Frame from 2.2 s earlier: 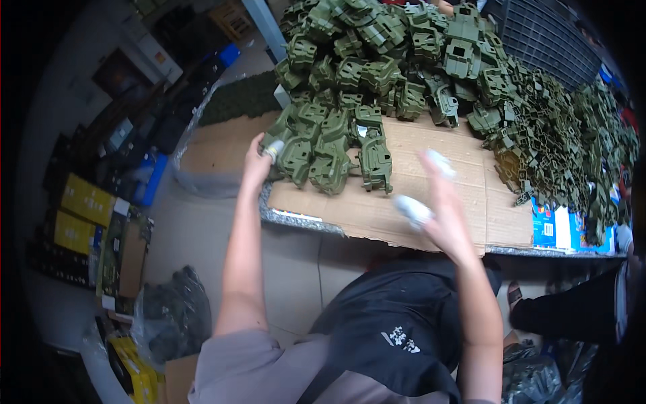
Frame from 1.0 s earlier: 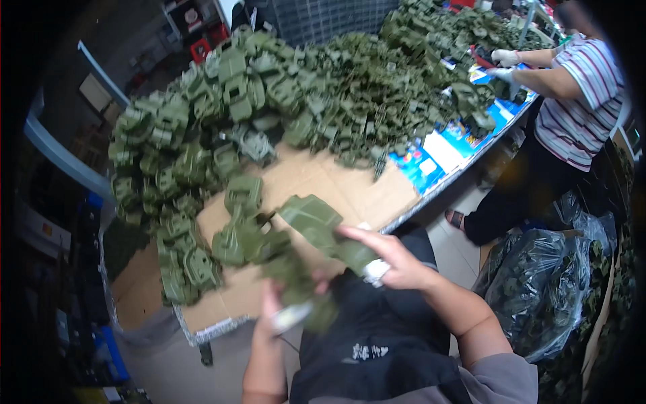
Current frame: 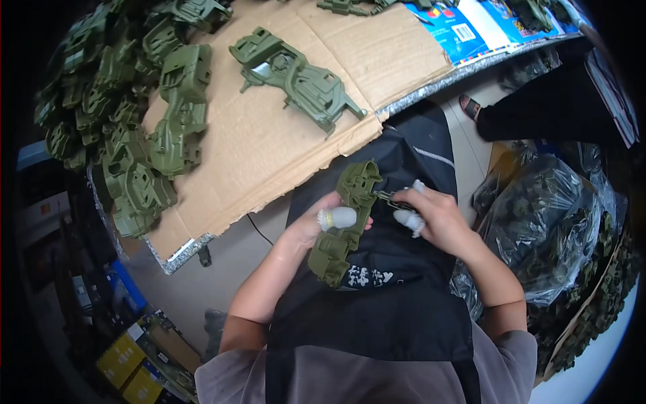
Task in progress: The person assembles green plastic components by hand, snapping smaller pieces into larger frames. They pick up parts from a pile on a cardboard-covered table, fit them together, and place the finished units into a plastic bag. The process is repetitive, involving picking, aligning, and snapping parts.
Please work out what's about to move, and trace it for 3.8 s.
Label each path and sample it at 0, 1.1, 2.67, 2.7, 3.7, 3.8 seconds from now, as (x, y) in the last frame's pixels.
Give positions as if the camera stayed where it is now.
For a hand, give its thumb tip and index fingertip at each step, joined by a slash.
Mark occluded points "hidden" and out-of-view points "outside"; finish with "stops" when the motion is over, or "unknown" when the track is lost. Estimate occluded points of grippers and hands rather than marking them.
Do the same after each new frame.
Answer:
green plastic vehicle shell half: (343, 222) (341, 225) (356, 226) (355, 224) (286, 209) (282, 212)
green plastic shell half with white sticker: (296, 81) (296, 81) (296, 81) (296, 81) (294, 188) (291, 191)
small green plastic axle piece: (387, 198) (370, 190) (373, 183) (374, 183) hidden hidden
left hand: (351, 213)/(365, 192) (350, 215)/(365, 195) (350, 206)/(354, 186) (351, 206)/(354, 187) (304, 214)/(261, 171) (298, 212)/(267, 172)
right hand: (400, 215)/(400, 200) (402, 199)/(380, 192) (390, 263)/(375, 257) (389, 262)/(373, 256) (341, 253)/(329, 213) (345, 266)/(327, 225)

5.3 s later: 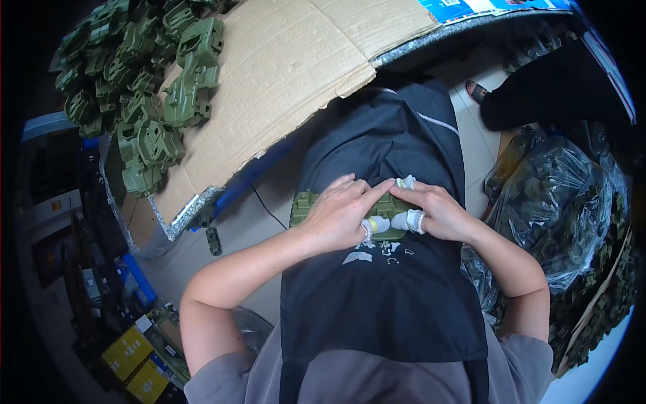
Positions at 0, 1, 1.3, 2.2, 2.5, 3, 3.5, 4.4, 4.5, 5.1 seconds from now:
green plastic vehicle shell half: (348, 216) (346, 212) (359, 170) (423, 135) outside hidden hidden hidden hidden hidden
green plastic shell half with white sticker: (351, 209) (359, 197) (384, 154) (407, 127) outside hidden hidden hidden hidden hidden
green plastic vehicle shell half: (134, 164) (134, 164) (134, 164) (134, 164) (134, 164) (148, 175) (186, 135) (270, 162) (291, 164) (350, 203)
green plastic shell half with white sticker: (137, 162) (137, 162) (137, 162) (137, 162) (137, 162) (149, 169) (192, 120) (284, 53) stops
small green plastic axle piece: hidden hidden hidden hidden hidden hidden hidden hidden outside (383, 167)
left hand: (357, 220)/(389, 178) (348, 222)/(338, 181) (351, 214)/(293, 124) (364, 182)/(327, 85) (255, 96)/(183, 53) (140, 170)/(121, 160) (184, 189)/(80, 186) (245, 197)/(284, 145) (264, 185)/(305, 144) (363, 185)/(374, 163)
right hand: (410, 216)/(390, 187) (370, 202)/(317, 178) (379, 172)/(377, 93) (483, 164)/(488, 97) (549, 6)/(555, 4) outside (265, 115)/(187, 74) (314, 48)/(296, 6) outside (401, 187)/(395, 175)

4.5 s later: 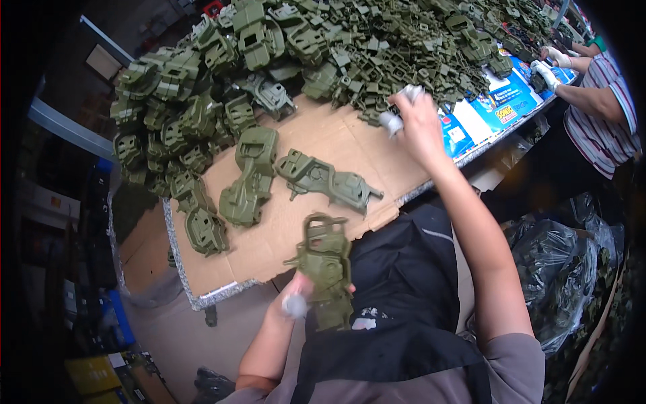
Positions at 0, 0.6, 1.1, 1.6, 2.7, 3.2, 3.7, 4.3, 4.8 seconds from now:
green plastic vehicle shell half: (326, 273) (363, 303) (362, 304) (368, 285) (370, 295) (335, 289) (310, 259) (310, 260) (359, 288)
green plastic shell half with white sticker: (326, 181) (326, 181) (326, 181) (326, 181) (326, 181) (326, 181) (315, 245) (313, 247) (360, 279)
small green plastic axle piece: (396, 109) (393, 277) (390, 280) (388, 249) (387, 261) (355, 253) hidden hidden hidden
small green plastic insert: hidden hidden hidden (411, 116) (375, 317) (353, 318) hidden hidden hidden
left hand: (312, 290)/(340, 260) (377, 292)/(385, 273) (379, 295)/(387, 282) (365, 267)/(377, 255) (369, 276)/(373, 261) (323, 292)/(322, 255) (317, 262)/(294, 235) (316, 258)/(291, 229) (363, 312)/(322, 269)
right hand: (384, 122)/(388, 105) (406, 292)/(402, 284) (400, 290)/(392, 284) (431, 115)/(416, 102) (397, 322)/(383, 316) (361, 215)/(346, 179) (349, 299)/(350, 260) (355, 305)/(349, 266) (396, 305)/(392, 259)

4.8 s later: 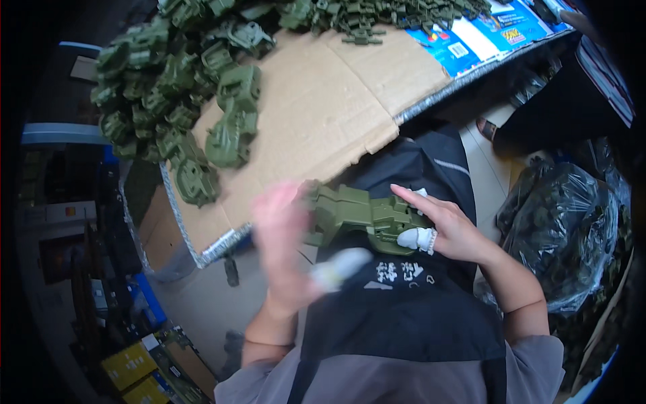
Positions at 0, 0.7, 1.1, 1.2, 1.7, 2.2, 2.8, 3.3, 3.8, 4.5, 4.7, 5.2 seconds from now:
green plastic vehicle shell half: (361, 222) (357, 248) (359, 246) (358, 245) (358, 242) (373, 238) (369, 233) (401, 209) (433, 193) (512, 3) outside hidden
green plastic shell half with white sticker: (363, 212) (360, 241) (361, 242) (360, 240) (360, 238) (373, 228) (370, 225) (407, 198) (429, 172) outside outside hidden
green plastic vehicle shell half: (232, 116) (232, 116) (232, 116) (232, 116) (232, 116) (232, 116) (232, 116) (232, 116) (232, 116) (242, 105) (251, 120) (277, 149)
green plastic shell half with white sticker: (238, 118) (238, 118) (238, 118) (238, 118) (238, 118) (238, 118) (238, 118) (238, 118) (238, 118) (248, 104) (257, 119) (281, 137)
left hand: (361, 247)/(290, 186) (365, 251)/(392, 217) (369, 250)/(391, 216) (369, 250)/(391, 217) (365, 247)/(389, 214) (352, 256)/(341, 208) (361, 248)/(368, 206) (400, 232)/(403, 179) (371, 233)/(340, 154) (257, 145)/(225, 101) (237, 164)/(248, 118) (326, 177)/(239, 140)
right hand: (405, 240)/(396, 186) (412, 248)/(395, 221) (415, 245)/(394, 220) (415, 245)/(394, 222) (410, 240)/(387, 215) (422, 242)/(407, 207) (388, 236)/(359, 195) (421, 223)/(414, 153) (467, 210)/(473, 151) (521, 19)/(527, 4) (456, 21)/outside (328, 171)/(300, 100)

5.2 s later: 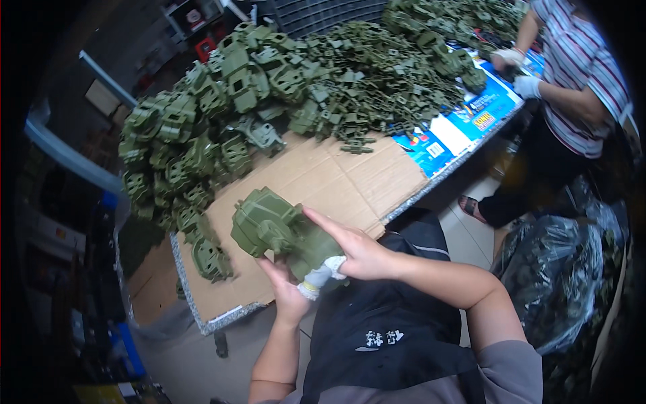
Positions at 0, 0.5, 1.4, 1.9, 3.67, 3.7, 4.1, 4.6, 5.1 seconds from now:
green plastic vehicle shell half: (286, 245) (319, 306) (359, 309) (362, 318) (368, 306) (368, 308) (369, 310) stops
green plastic shell half with white sticker: (289, 235) (310, 217) stops
small green plastic axle piece: hidden hidden (391, 166) (391, 291) (383, 271) (383, 273) (384, 275) stops
small green plastic insert: hidden hidden hidden hidden (387, 139) (385, 138) (385, 331) (380, 335) (379, 334)
left hand: (326, 271)/(255, 234) (307, 313)/(329, 288) (358, 293)/(369, 282) (373, 302)/(381, 288) (359, 293)/(369, 280) (361, 296)/(372, 283) (366, 294)/(373, 284) (370, 295)/(374, 281) (372, 295)/(374, 280)
right hand: (327, 265)/(306, 208) (351, 140)/(349, 111) (399, 174)/(390, 168) (398, 300)/(397, 288) (401, 144)/(384, 126) (402, 144)/(382, 128) (400, 333)/(391, 323) (403, 335)/(386, 331) (401, 336)/(392, 333)

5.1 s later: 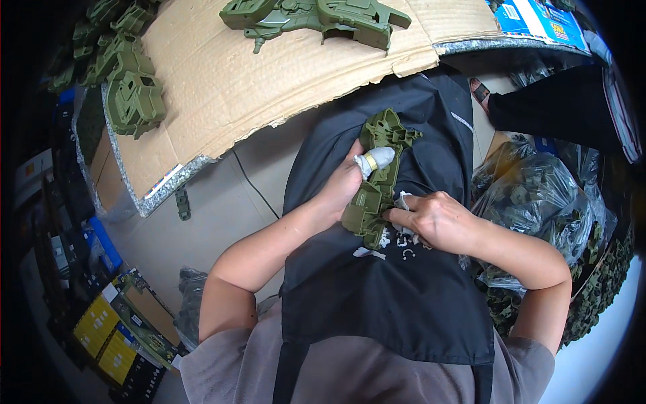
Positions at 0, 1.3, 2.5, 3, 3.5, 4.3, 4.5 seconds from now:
green plastic vehicle shell half: (376, 180) (247, 120) (345, 204) (345, 201) (346, 199) stops
green plastic shell half with white sticker: (313, 18) (252, 103) (347, 195) (346, 192) (347, 190) stops
left hand: (381, 154)/(383, 133) (260, 116)/(244, 87) (352, 208)/(395, 174) (348, 206)/(389, 164) (347, 206)/(379, 152) (346, 201)/(373, 165) (350, 199)/(373, 168)
right hand: (412, 225)/(402, 217) (375, 161)/(368, 76) (405, 207)/(386, 177) (405, 202)/(382, 172) (404, 201)/(381, 164) (403, 194)/(377, 165) (402, 195)/(377, 170)

